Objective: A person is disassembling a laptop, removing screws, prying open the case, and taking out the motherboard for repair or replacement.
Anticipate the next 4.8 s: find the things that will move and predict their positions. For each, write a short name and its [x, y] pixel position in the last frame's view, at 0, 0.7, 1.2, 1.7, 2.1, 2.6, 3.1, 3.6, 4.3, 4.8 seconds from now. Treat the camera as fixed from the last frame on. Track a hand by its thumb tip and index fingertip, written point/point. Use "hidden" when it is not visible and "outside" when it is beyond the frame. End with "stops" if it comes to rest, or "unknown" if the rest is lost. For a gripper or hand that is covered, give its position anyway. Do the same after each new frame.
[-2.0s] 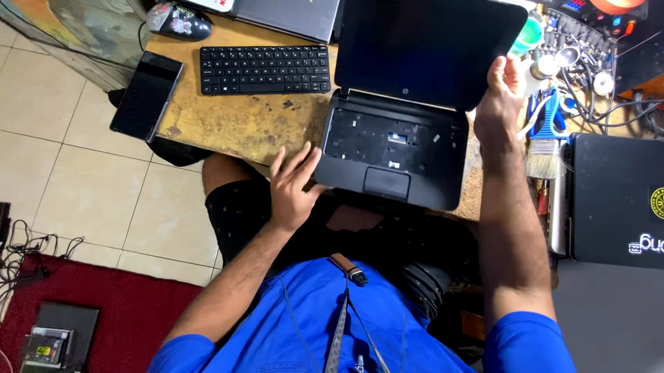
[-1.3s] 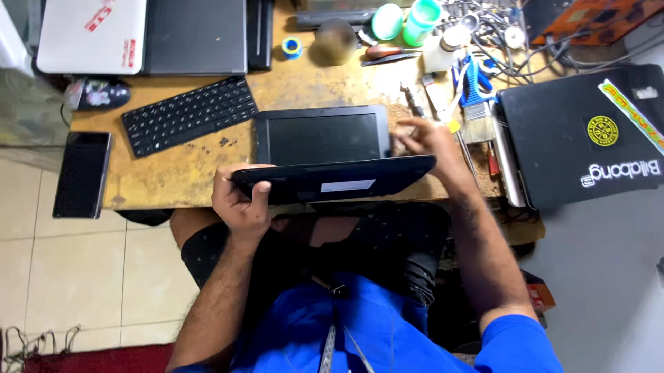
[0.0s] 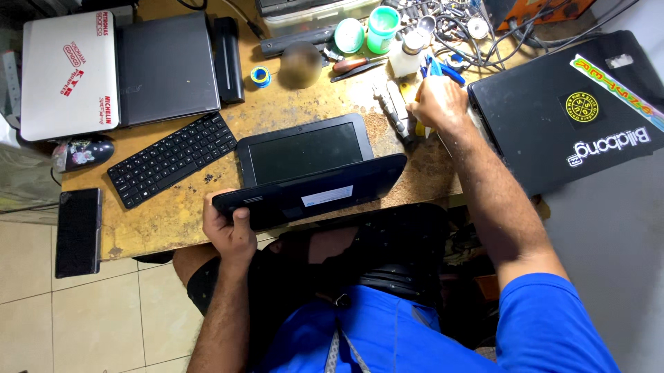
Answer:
black HP laptop: [309, 176] [308, 178] [307, 176] [310, 175] [311, 177] [308, 173] [300, 175] [282, 185] [281, 188] [285, 181]
laptop bottom cover: [311, 195] [313, 195] [314, 193] [315, 194] [316, 195] [316, 189] [302, 180] [284, 188] [280, 195] [287, 185]
yellow plastic pry tool: [417, 112] [411, 107] [425, 75] [446, 149] [439, 146] [426, 74] [287, 108] [224, 125] [205, 153] [215, 114]
left hand: [240, 209]/[235, 202] [238, 209]/[242, 210] [239, 210]/[242, 211] [238, 212]/[242, 210] [236, 212]/[239, 210] [239, 202]/[240, 193] [231, 176]/[234, 157] [214, 160]/[234, 152] [212, 163]/[232, 155] [228, 167]/[225, 150]
right hand: [411, 106]/[416, 105] [415, 106]/[415, 75] [431, 68]/[429, 63] [435, 158]/[452, 158] [437, 159]/[445, 153] [414, 99]/[434, 90] [318, 128]/[288, 96] [229, 150]/[235, 140] [213, 160]/[222, 151] [241, 136]/[241, 131]

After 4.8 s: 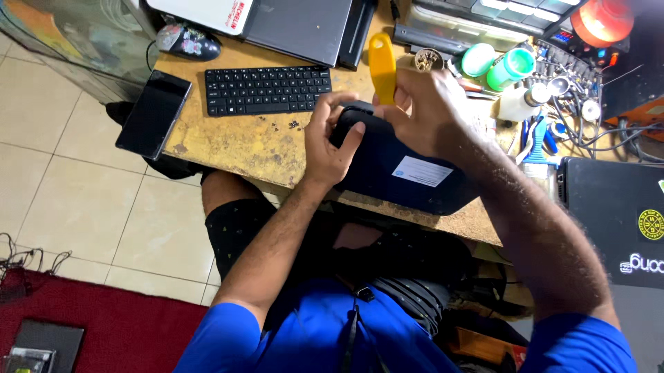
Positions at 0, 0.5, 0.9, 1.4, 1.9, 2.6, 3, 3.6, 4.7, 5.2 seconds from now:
black HP laptop: [405, 161] [423, 159] [423, 161] [417, 162] [415, 164] [418, 167] [404, 152] [399, 151] stops
laptop bottom cover: [405, 166] [424, 163] [426, 165] [420, 166] [418, 168] [420, 171] [405, 150] [400, 149] [294, 11] [293, 10]
yellow plastic pry tool: [383, 70] [533, 108] [556, 171] [531, 199] [523, 187] [502, 178] [488, 133] [478, 126] [259, 86] [252, 72]
left hand: [363, 124]/[362, 106] [368, 124]/[377, 114] [364, 131]/[370, 104] [362, 133]/[354, 96] [363, 134]/[354, 93] [358, 133]/[349, 94] [341, 94]/[351, 77] [341, 123]/[341, 103] [312, 143]/[314, 125] [303, 147]/[309, 133]
right hand: [379, 101]/[380, 96] [506, 150]/[505, 140] [513, 172]/[514, 171] [500, 199]/[500, 198] [504, 171]/[514, 171] [483, 168]/[499, 172] [472, 129]/[477, 138] [460, 129]/[470, 115] [290, 46]/[268, 50] [277, 70]/[262, 57]

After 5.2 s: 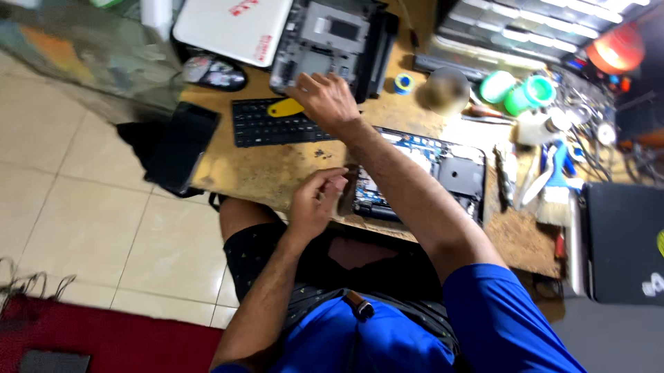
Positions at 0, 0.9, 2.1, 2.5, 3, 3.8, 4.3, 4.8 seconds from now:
laptop bottom cover: [324, 47] [330, 89] stops
yellow plastic pry tool: [285, 108] [545, 166] [547, 178] stops
silver and black screwdriver: [505, 176] [505, 176] [445, 211] [443, 206] [445, 206] [446, 209] [457, 215] [471, 205]
left hand: [340, 182]/[345, 169] [358, 180]/[360, 174] [431, 213]/[427, 209] [427, 211]/[423, 209] [427, 212]/[423, 212] [427, 212]/[423, 209] [428, 212]/[428, 203] [431, 213]/[431, 205]
right hand: [305, 102]/[293, 91] [525, 173]/[540, 161] [435, 212]/[439, 207] [433, 211]/[439, 205] [435, 212]/[437, 210] [435, 212]/[438, 209] [445, 215]/[451, 206] [460, 220]/[466, 206]

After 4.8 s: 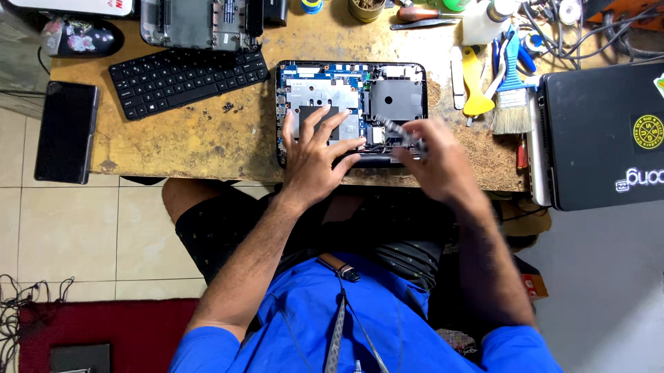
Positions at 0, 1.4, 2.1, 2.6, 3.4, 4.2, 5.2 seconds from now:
left hand: [359, 153]/[361, 144] [379, 147]/[378, 147] [376, 135]/[379, 130] [376, 141]/[377, 136] [377, 143]/[378, 139] [380, 139]/[381, 138] [223, 124]/[219, 121]
right hand: [395, 154]/[398, 136] [402, 126]/[418, 135] [399, 128]/[417, 137] [398, 128]/[398, 122] [406, 137]/[401, 122] [418, 132]/[412, 125] [387, 146]/[382, 126]

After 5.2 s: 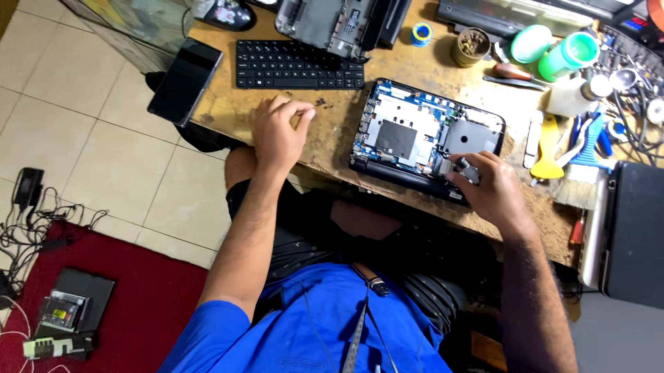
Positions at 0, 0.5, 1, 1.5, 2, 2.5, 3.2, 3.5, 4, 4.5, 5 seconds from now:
silver and black screwdriver: [467, 170] [472, 161] [481, 161] [478, 178] [480, 176] [497, 175] [476, 146] [479, 140] [486, 159] [525, 158] [457, 159]
small white wireless card: [444, 167] [444, 167] [444, 167] [448, 168] [433, 140] [269, 117] [278, 119] stops
black square plate with a hole: [470, 140] [470, 140] [470, 140] [470, 140] [470, 140] [470, 140] [468, 142] [468, 139] [310, 75] [260, 69] [261, 69]
left hand: [315, 113]/[312, 110] [301, 111]/[296, 109] [436, 144]/[437, 143] [452, 172]/[455, 161] [440, 147]/[440, 137] [264, 119]/[260, 109] [436, 136]/[431, 131] [436, 143]/[435, 136] [301, 92]/[299, 88] [245, 77]/[228, 68] [372, 128]/[380, 120]
right hand: [450, 178]/[452, 159] [451, 174]/[456, 160] [455, 171]/[457, 160] [454, 172]/[457, 160] [464, 171]/[462, 160] [474, 164]/[478, 155] [458, 164]/[469, 142] [451, 168]/[474, 141] [454, 155]/[456, 145] [512, 139]/[502, 150] [452, 156]/[453, 153]

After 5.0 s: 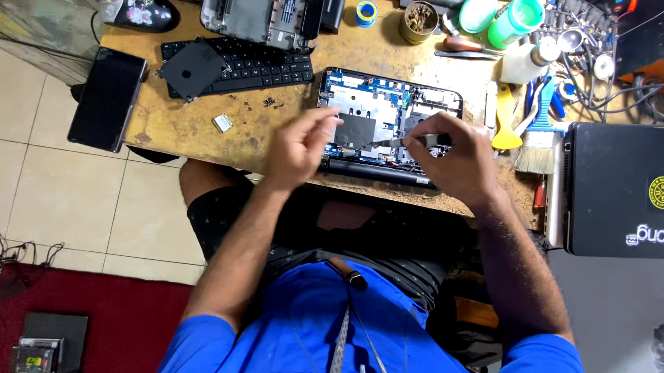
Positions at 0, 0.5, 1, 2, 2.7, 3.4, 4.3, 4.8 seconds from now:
silver and black screwdriver: [417, 141] [399, 137] [376, 140] [378, 136] [383, 132] [396, 106] [384, 100] [372, 99]
left hand: [326, 119]/[332, 110] [359, 137]/[373, 131] [342, 126]/[365, 117] [341, 126]/[356, 118] [363, 146]/[361, 138] [246, 107]/[245, 113] [284, 113]/[281, 111] [360, 117]/[368, 108]
right hand: [411, 138]/[412, 136] [395, 136]/[395, 130] [385, 133]/[382, 135] [382, 147]/[374, 120] [389, 135]/[383, 130] [390, 104]/[393, 100] [387, 93]/[384, 99] [368, 89]/[378, 92]

